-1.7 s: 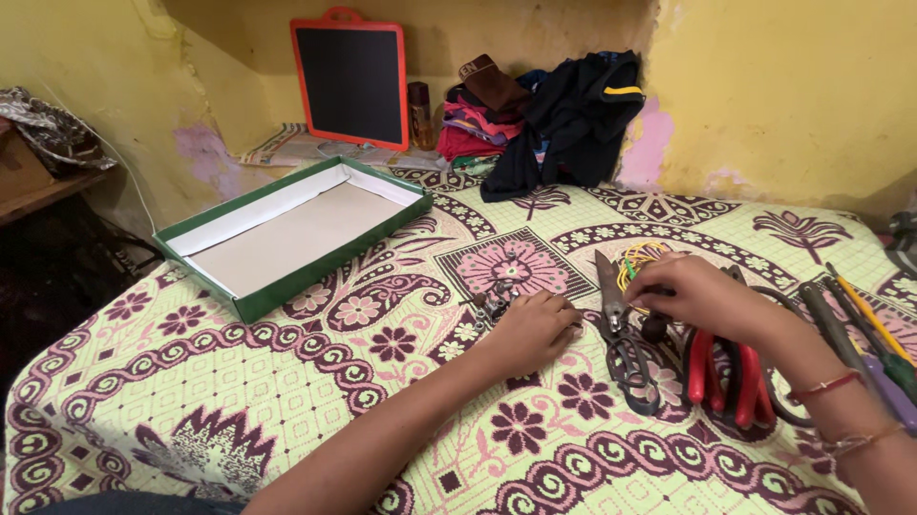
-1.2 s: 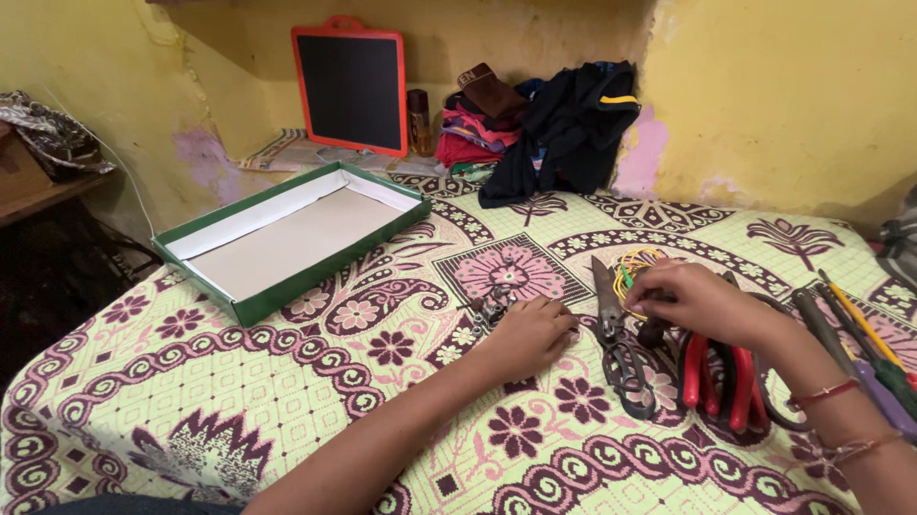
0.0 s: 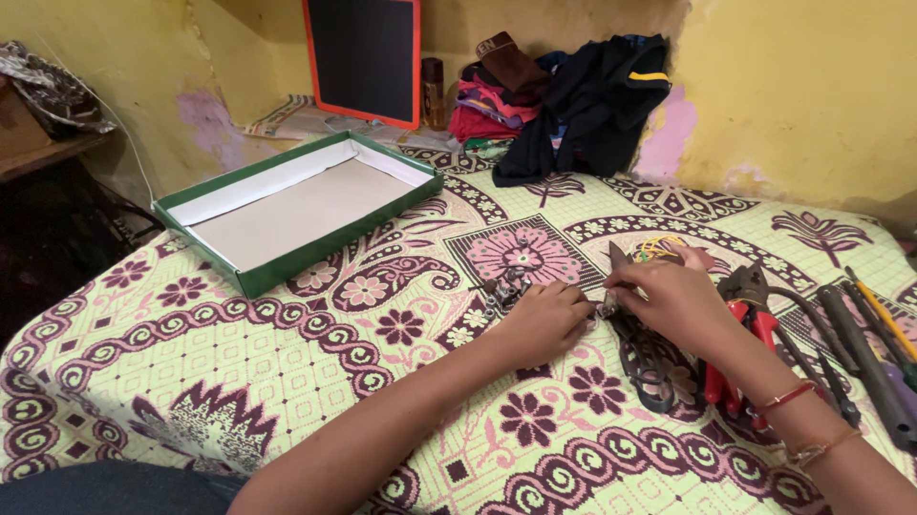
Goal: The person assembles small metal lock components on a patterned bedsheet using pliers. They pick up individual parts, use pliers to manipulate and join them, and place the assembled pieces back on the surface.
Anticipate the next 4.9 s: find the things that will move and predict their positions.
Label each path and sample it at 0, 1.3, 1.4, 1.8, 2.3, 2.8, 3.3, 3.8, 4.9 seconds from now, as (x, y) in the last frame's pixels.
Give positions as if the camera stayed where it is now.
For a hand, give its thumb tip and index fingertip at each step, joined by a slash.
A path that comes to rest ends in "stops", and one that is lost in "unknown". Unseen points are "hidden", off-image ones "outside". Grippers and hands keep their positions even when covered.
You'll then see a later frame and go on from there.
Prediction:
small metal lock part with flat tab: hidden hidden hidden (532, 306) (536, 301) (530, 290) (595, 298) (598, 306) (598, 316)
left hand: (589, 329)/(587, 315) (515, 256)/(516, 250) (510, 262)/(511, 253) (503, 288)/(508, 265) (499, 283)/(502, 268) (514, 256)/(507, 250) (570, 242)/(583, 265) (587, 276)/(604, 318) (592, 300)/(595, 329)
right hand: (616, 296)/(612, 285) (635, 279)/(631, 267) (617, 295)/(614, 278) (556, 333)/(554, 316) (549, 306)/(529, 289) (527, 294)/(543, 286) (606, 325)/(593, 295) (619, 327)/(617, 312) (618, 328)/(607, 309)

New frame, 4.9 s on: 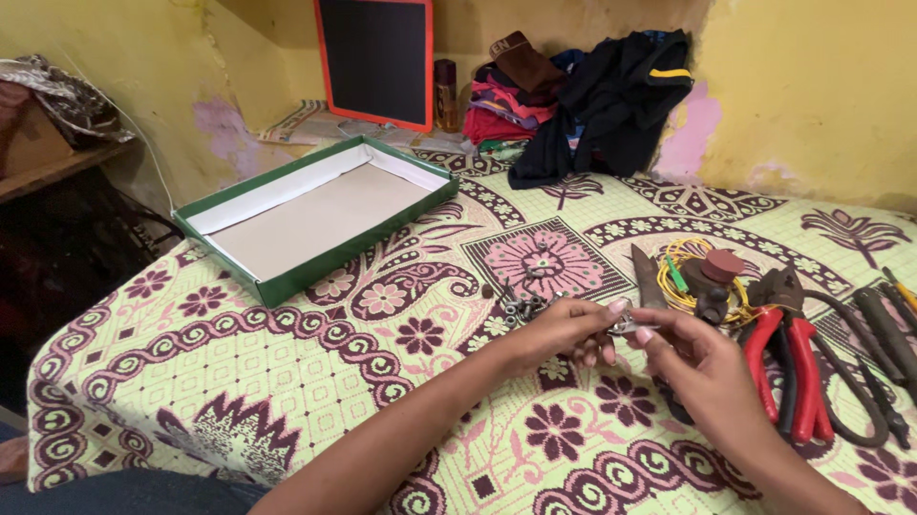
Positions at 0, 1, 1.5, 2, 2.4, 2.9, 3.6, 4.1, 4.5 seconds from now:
small metal lock part with flat tab: (623, 325) (638, 334) (644, 337) (638, 333) (644, 333) (641, 327) (641, 332) stops
left hand: (617, 308)/(619, 338) (623, 337)/(621, 351) (627, 372)/(630, 365) (624, 356)/(634, 353) (627, 339)/(631, 352) (616, 321)/(626, 329) (622, 337)/(629, 341) (616, 339)/(624, 342) (612, 335)/(623, 335)
right hand: (646, 338)/(632, 318) (659, 333)/(653, 315) (667, 323)/(666, 310) (646, 333)/(645, 311) (659, 326)/(652, 309) (665, 327)/(653, 307) (661, 328)/(654, 304) (664, 325)/(658, 304) (659, 330)/(656, 302)

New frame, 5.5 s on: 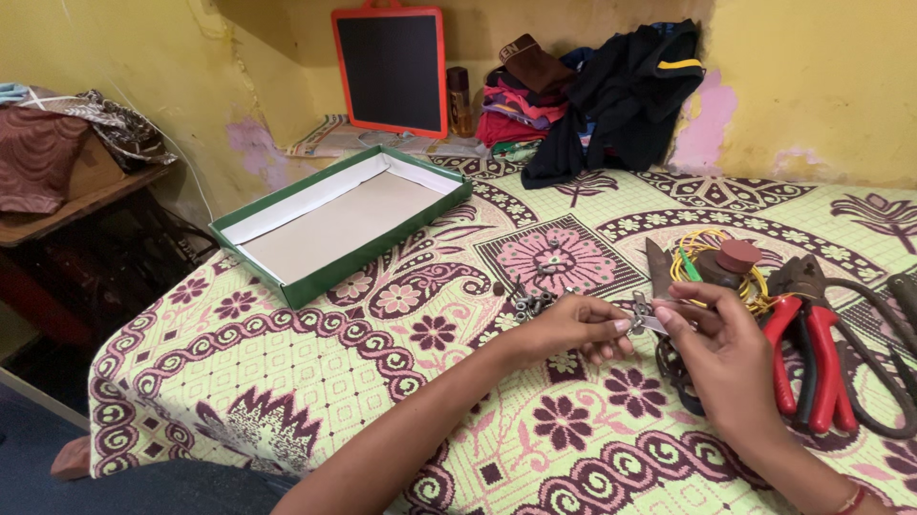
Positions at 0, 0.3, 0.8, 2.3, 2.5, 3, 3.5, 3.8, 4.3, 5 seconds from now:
right hand: (669, 318)/(675, 291) (662, 323)/(670, 293) (639, 343)/(646, 305) (649, 337)/(642, 310) (648, 336)/(642, 311) (655, 332)/(647, 309) (658, 332)/(648, 305) (652, 331)/(647, 306) (648, 337)/(653, 313) (644, 337)/(639, 306)

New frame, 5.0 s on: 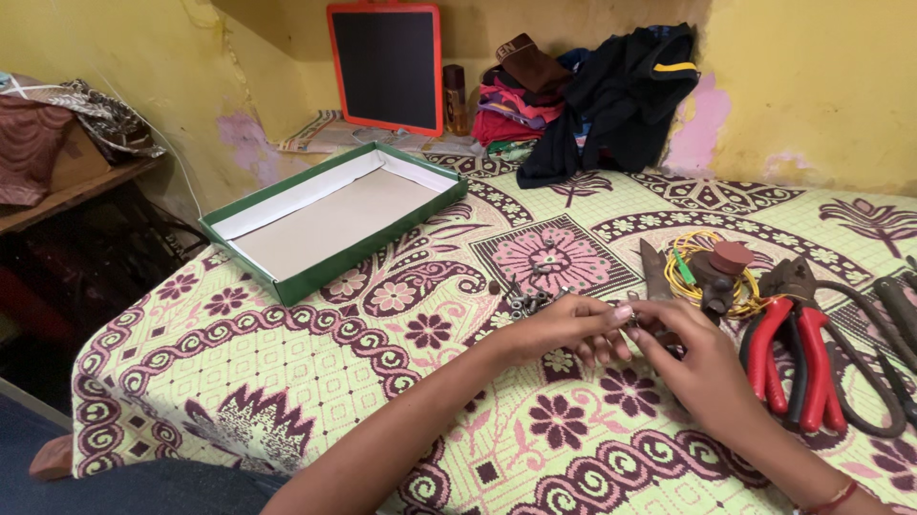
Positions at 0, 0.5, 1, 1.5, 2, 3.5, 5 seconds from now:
small metal lock part with flat tab: (632, 320) (633, 318) (635, 315) (634, 325) (638, 322) (634, 333) (655, 303)
left hand: (623, 314)/(624, 342) (619, 317)/(623, 338) (618, 313)/(625, 337) (622, 315)/(627, 343) (626, 318)/(628, 333) (624, 353)/(629, 339) (577, 252)/(576, 271)
right hand: (640, 337)/(636, 306) (640, 333)/(632, 305) (648, 325)/(643, 306) (645, 326)/(631, 303) (643, 335)/(635, 307) (660, 351)/(648, 333) (678, 312)/(670, 293)

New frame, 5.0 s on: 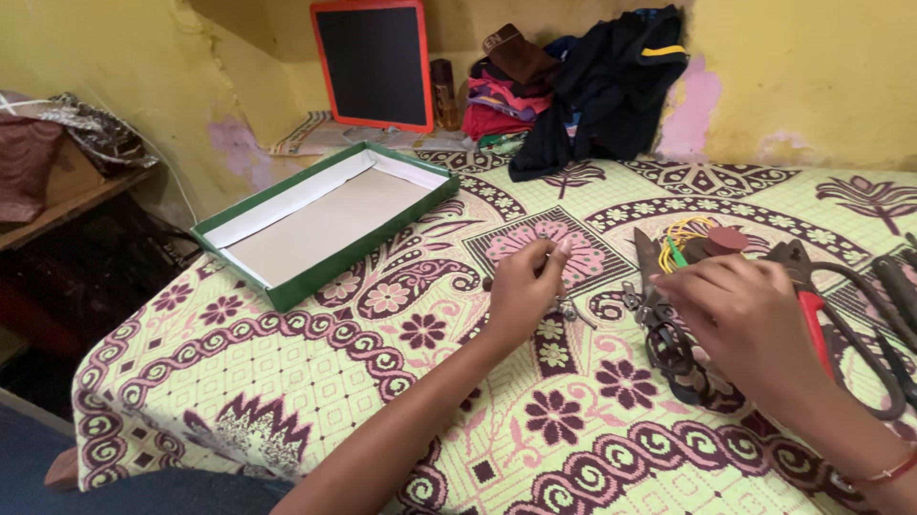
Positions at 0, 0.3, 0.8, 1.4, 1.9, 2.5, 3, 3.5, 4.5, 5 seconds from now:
small metal lock part with flat tab: (648, 295) (634, 291) (623, 293) (626, 294) (622, 291) (618, 289) (619, 296) (617, 300) hidden hidden
left hand: (568, 246)/(568, 265) (599, 276)/(600, 269) (613, 334)/(615, 318) (614, 338)/(616, 323) (615, 339)/(617, 319) (615, 337)/(613, 304) (614, 338)/(615, 311) (608, 326)/(601, 314) (534, 266)/(525, 274) (536, 288)/(527, 277)
right hand: (671, 302)/(663, 284) (654, 282)/(654, 267) (636, 280)/(626, 268) (639, 273)/(631, 262) (640, 268)/(626, 264) (648, 269)/(621, 264) (625, 287)/(614, 275) (633, 307)/(611, 291) (599, 317)/(595, 300) (591, 338)/(585, 323)

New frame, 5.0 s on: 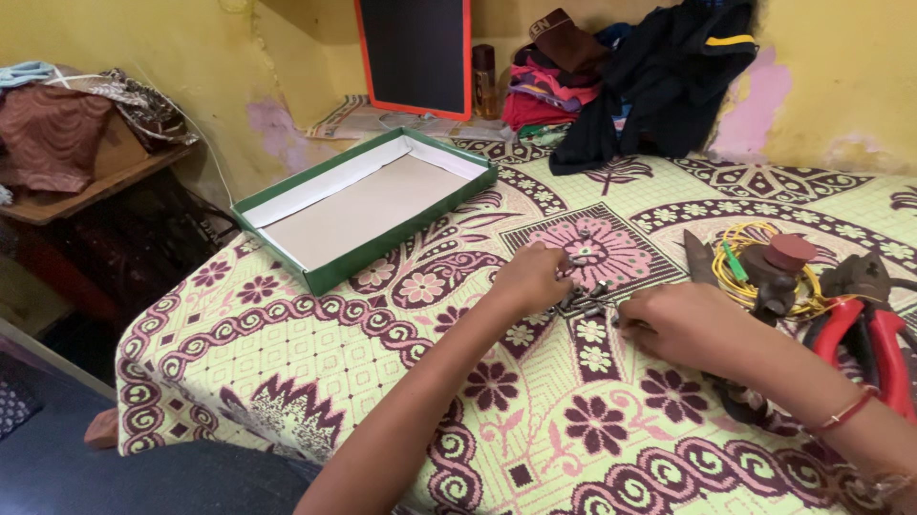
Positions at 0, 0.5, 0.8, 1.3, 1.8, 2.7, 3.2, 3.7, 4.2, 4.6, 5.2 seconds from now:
small metal bolt: hidden hidden (611, 313) (603, 302) (598, 298) (609, 303) (632, 321) (632, 321) (632, 321) (632, 321) hidden
left hand: (571, 283)/(562, 271) (566, 284)/(554, 276) (562, 303)/(560, 283) (552, 317)/(566, 292) (559, 303)/(564, 286) (552, 317)/(566, 288) (553, 317)/(565, 287) (556, 315)/(563, 287) (554, 315)/(563, 287) (580, 301)/(580, 270) (643, 298)/(649, 303)
right hand: (632, 338)/(626, 322) (627, 337)/(620, 321) (626, 335)/(616, 312) (616, 329)/(621, 314) (621, 329)/(603, 296) (616, 326)/(619, 297) (654, 299)/(660, 298) (666, 292)/(680, 295) (669, 290)/(690, 300) (663, 301)/(656, 286) (671, 336)/(676, 316)

